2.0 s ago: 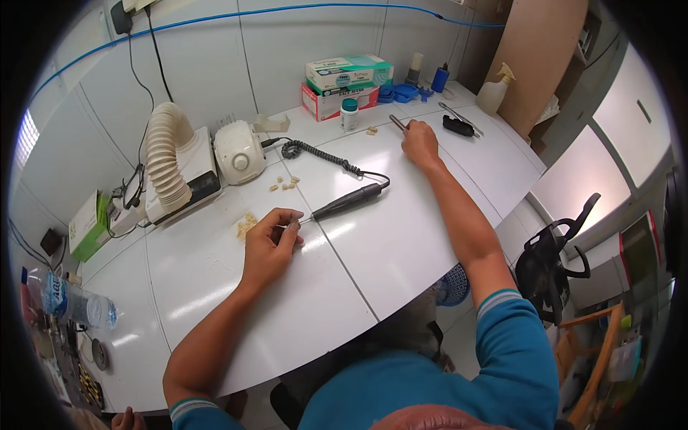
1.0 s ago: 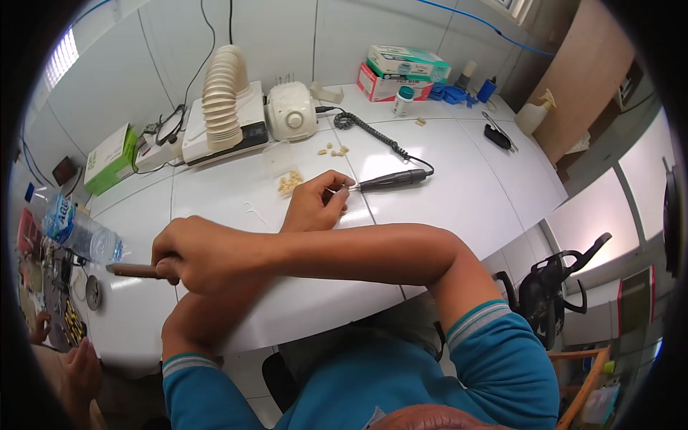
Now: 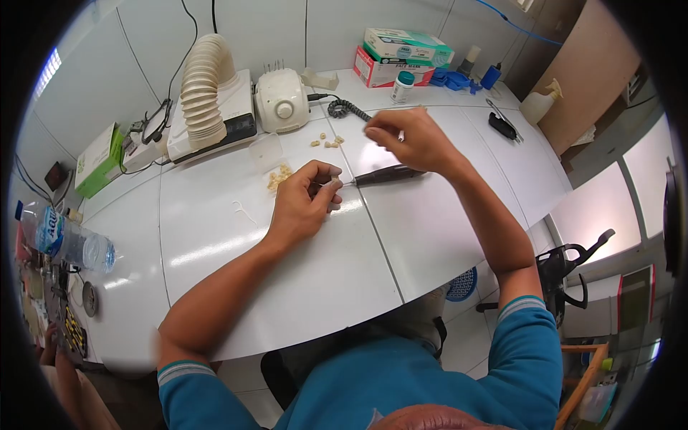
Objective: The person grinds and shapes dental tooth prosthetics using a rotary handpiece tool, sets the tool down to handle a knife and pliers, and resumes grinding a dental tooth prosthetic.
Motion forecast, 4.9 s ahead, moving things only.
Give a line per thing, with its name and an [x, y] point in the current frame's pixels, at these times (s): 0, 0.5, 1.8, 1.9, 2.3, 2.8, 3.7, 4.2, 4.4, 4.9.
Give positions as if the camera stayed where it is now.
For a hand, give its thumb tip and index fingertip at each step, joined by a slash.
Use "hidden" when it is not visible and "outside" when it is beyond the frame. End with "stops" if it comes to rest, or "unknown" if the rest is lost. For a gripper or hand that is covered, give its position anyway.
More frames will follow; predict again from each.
metal pliers: [503, 119] [506, 119] [540, 163] [553, 142] [535, 60] [132, 181] [133, 269] [143, 255] stops
black rotary handpiece with coiled cord: [387, 174] [387, 174] [387, 174] [387, 174] [387, 174] [387, 174] [387, 174] [382, 176] [375, 182] [377, 193]
left hand: [337, 184]/[337, 178] [334, 184]/[335, 177] [344, 192]/[344, 183] [345, 192]/[345, 184] [345, 193]/[345, 185] [348, 193]/[346, 187] [343, 190]/[342, 182] [333, 180]/[332, 173] [333, 186]/[332, 177] [336, 201]/[333, 185]
right hand: [369, 135]/[370, 134] [516, 133]/[515, 124] [540, 168]/[545, 180] [543, 153]/[541, 163] [538, 97]/[512, 108] [162, 187]/[190, 206] [155, 259]/[143, 249] [380, 169]/[379, 157] [380, 193]/[375, 174] [377, 196]/[376, 182]

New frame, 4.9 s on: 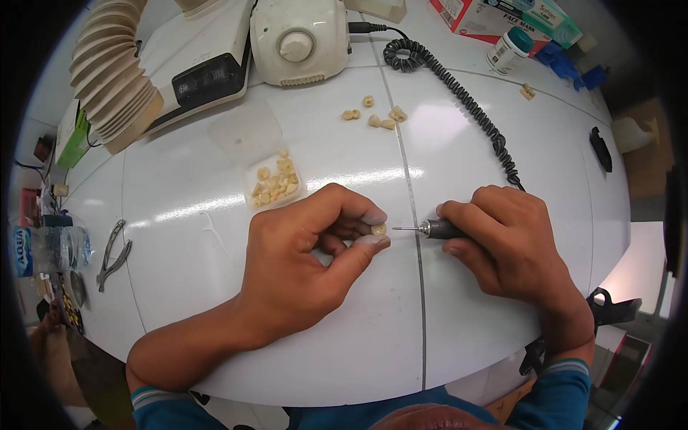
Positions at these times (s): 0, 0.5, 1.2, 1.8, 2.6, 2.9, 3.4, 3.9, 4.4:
black rotary handpiece with coiled cord: [443, 229] [434, 232] [434, 233] [432, 234] stops
small ivory tooth prosthetic: [378, 229] [381, 235] [381, 235] [382, 232] [384, 235] stops
left hand: [373, 248]/[372, 219] [378, 249]/[375, 229] [376, 247]/[379, 226] [369, 244]/[386, 224] [364, 245]/[389, 228] [369, 249]/[382, 232] [371, 254]/[373, 239] [371, 255]/[375, 241] [370, 248]/[384, 229]
right hand: [445, 246]/[451, 221] [439, 248]/[446, 223] [439, 248]/[446, 228] [438, 251]/[444, 228] [438, 253]/[446, 233] stops

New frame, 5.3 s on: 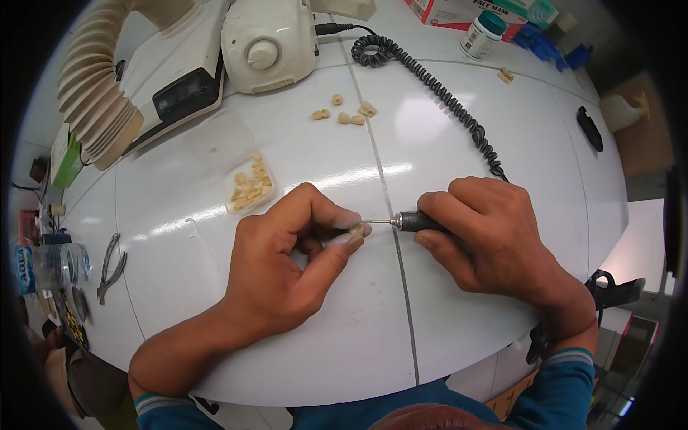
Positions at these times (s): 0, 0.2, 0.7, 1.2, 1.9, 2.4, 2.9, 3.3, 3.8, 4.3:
black rotary handpiece with coiled cord: [417, 221] [414, 223] [410, 230] stops
left hand: [347, 243]/[340, 226] [347, 245]/[339, 227] [347, 248]/[343, 232] [349, 249]/[346, 232] [350, 247]/[358, 229] [353, 250]/[359, 229] [345, 244]/[363, 223] [356, 252]/[366, 225] [357, 254]/[367, 226] [348, 243]/[368, 223]
right hand: [421, 236]/[434, 221] [420, 239]/[432, 224] [414, 244]/[429, 228] [418, 240]/[432, 226] [421, 244]/[429, 224] [420, 246]/[425, 225] stops

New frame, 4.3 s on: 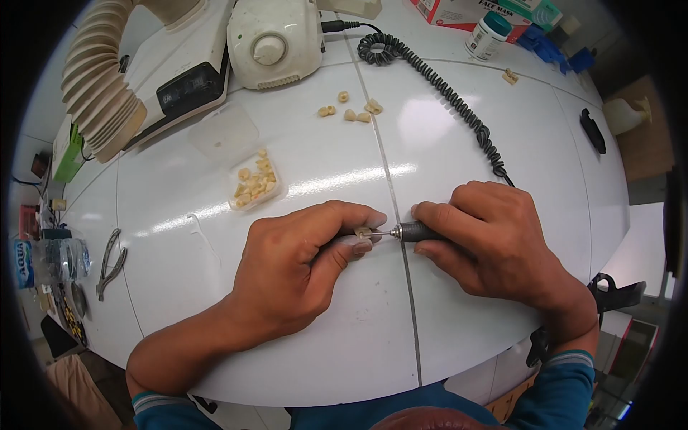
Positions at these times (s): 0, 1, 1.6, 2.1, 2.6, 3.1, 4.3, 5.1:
left hand: [353, 241]/[373, 221] [353, 245]/[370, 227] [348, 243]/[357, 227] [358, 251]/[361, 227] [351, 247]/[358, 226] [350, 241]/[350, 220] [350, 248]/[351, 228] [355, 249]/[347, 229]

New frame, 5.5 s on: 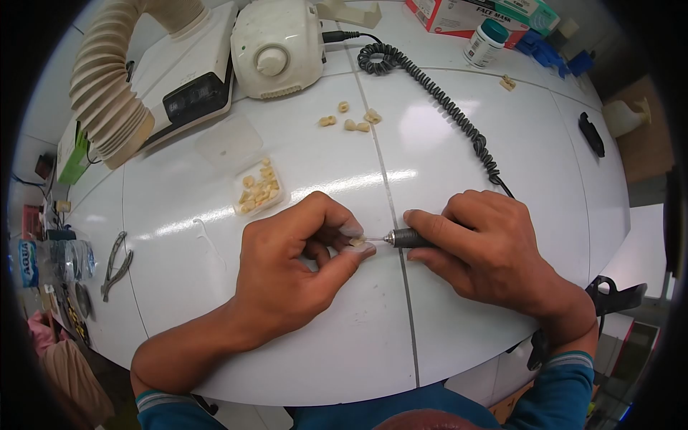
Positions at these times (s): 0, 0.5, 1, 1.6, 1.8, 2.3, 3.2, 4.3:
left hand: [364, 254]/[345, 236] [362, 250]/[346, 221] [361, 250]/[347, 222] [360, 254]/[351, 223] [360, 253]/[352, 222] [363, 254]/[352, 226] [350, 251]/[353, 235] [356, 249]/[358, 229]
right hand: [422, 257]/[417, 221] [417, 256]/[420, 231] [415, 256]/[419, 232] [418, 253]/[422, 230] [418, 253]/[424, 231] [420, 253]/[426, 231] [422, 257]/[420, 225] [420, 252]/[432, 234]

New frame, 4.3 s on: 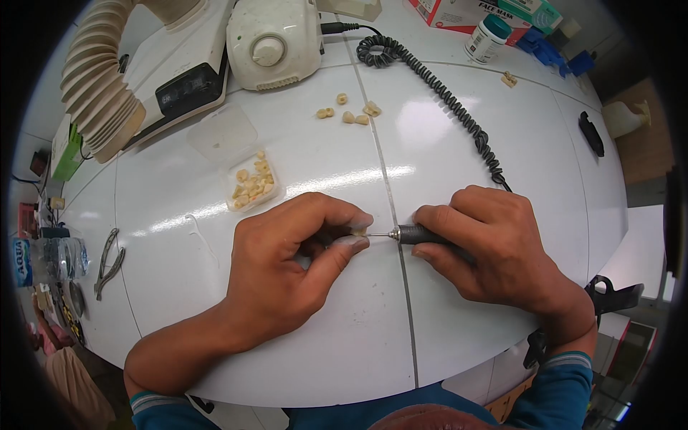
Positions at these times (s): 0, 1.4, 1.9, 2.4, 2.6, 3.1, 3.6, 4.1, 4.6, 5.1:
left hand: [354, 247]/[356, 226] [360, 255]/[359, 234] [356, 256]/[357, 236] [356, 255]/[357, 237] [356, 256]/[358, 236] [356, 255]/[358, 235] [358, 255]/[357, 237] [355, 256]/[349, 241] [361, 259]/[351, 243] [366, 256]/[365, 232]

